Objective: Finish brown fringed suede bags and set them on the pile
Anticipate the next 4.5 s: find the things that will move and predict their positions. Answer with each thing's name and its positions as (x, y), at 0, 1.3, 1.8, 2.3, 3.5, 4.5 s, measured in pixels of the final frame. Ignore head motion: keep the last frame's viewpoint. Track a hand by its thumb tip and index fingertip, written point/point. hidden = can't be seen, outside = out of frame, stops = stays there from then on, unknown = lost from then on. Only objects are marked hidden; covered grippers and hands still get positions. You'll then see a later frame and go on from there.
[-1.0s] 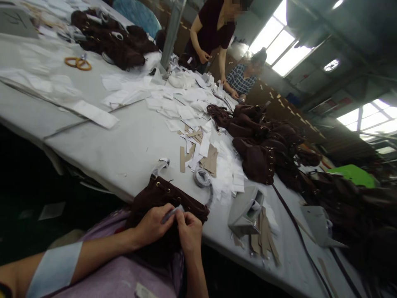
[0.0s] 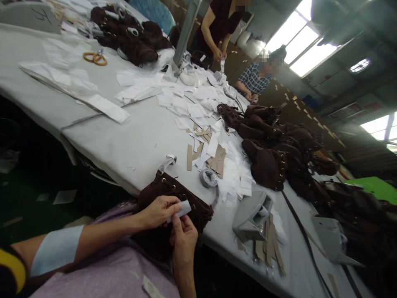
left hand: (184, 205)/(182, 212) (176, 213)/(168, 218) (178, 217)/(169, 225) (177, 217)/(168, 225) (174, 218)/(169, 224) (179, 215)/(170, 223)
right hand: (176, 215)/(174, 215) (176, 208)/(170, 215) (274, 239)/(267, 239) unknown

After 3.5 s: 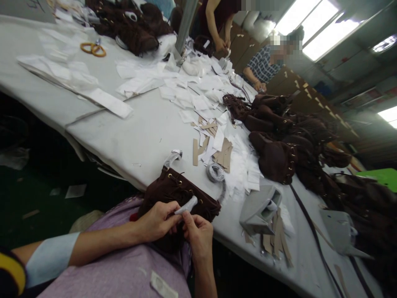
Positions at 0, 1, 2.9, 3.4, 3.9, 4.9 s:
brown fringed suede bag: (179, 205) (182, 205) hidden (153, 66) stops
gray tape dispenser: (260, 210) (260, 210) (260, 210) (264, 217) (266, 216) (267, 214)
right hand: (186, 211)/(184, 224) (200, 218)/(192, 202) (232, 224)/(231, 217) (287, 231)/(274, 233) (288, 251)/(276, 248) (288, 260)/(278, 262)

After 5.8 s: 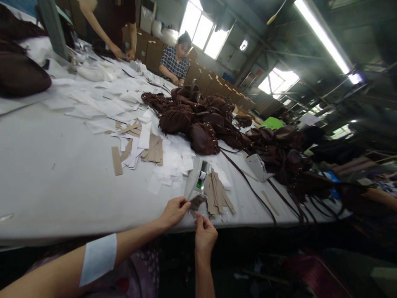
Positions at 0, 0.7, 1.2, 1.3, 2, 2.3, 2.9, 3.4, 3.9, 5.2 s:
piece of clear tape: (195, 213) (199, 214) (172, 225) (168, 226) (108, 239) (103, 236) (100, 236) (100, 233) (96, 235) (78, 252)
left hand: (191, 204)/(189, 209) (204, 202)/(200, 208) (161, 204)/(158, 211) (149, 209)/(144, 217) (104, 241)/(98, 252) (102, 234)/(92, 248) (101, 231)/(95, 247) (99, 225)/(95, 246) (90, 238)/(92, 244) (69, 265)/(72, 269)
right hand: (199, 213)/(196, 216) (197, 217)/(194, 220) (175, 228)/(174, 223) (167, 225)/(169, 221) (116, 231)/(133, 212) (109, 231)/(120, 213) (107, 232)/(103, 236) (105, 230)/(106, 234) (102, 232)/(101, 234) (83, 244)/(90, 244)

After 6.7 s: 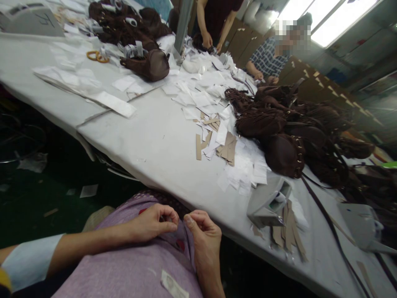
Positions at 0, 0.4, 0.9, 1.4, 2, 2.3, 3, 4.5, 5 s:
brown fringed suede bag: (259, 122) (259, 122) (259, 122) (259, 122) (259, 122) (259, 122) (259, 122) (259, 122) (269, 116)
piece of clear tape: (182, 219) (181, 218) (182, 209) (182, 212) (183, 214) (185, 212) (186, 220) hidden hidden
left hand: (179, 227)/(176, 229) (181, 220)/(182, 220) (181, 217)/(183, 204) (182, 215)/(186, 206) (173, 218)/(180, 222) (183, 211)/(182, 220) (186, 226)/(180, 232) unknown
right hand: (186, 216)/(186, 219) (181, 220)/(182, 222) (179, 220)/(188, 205) (176, 218)/(188, 202) (185, 212)/(196, 200) (189, 211)/(204, 200) (189, 214)/(202, 202) (275, 145)/(273, 150) unknown

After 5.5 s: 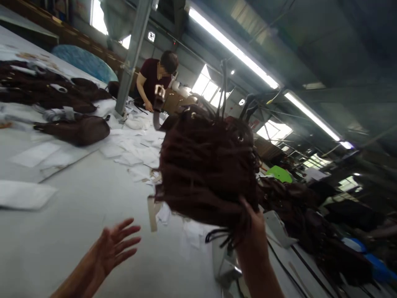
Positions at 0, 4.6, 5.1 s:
left hand: (106, 233)/(132, 221) (170, 188)/(171, 191) (179, 176)/(177, 180)

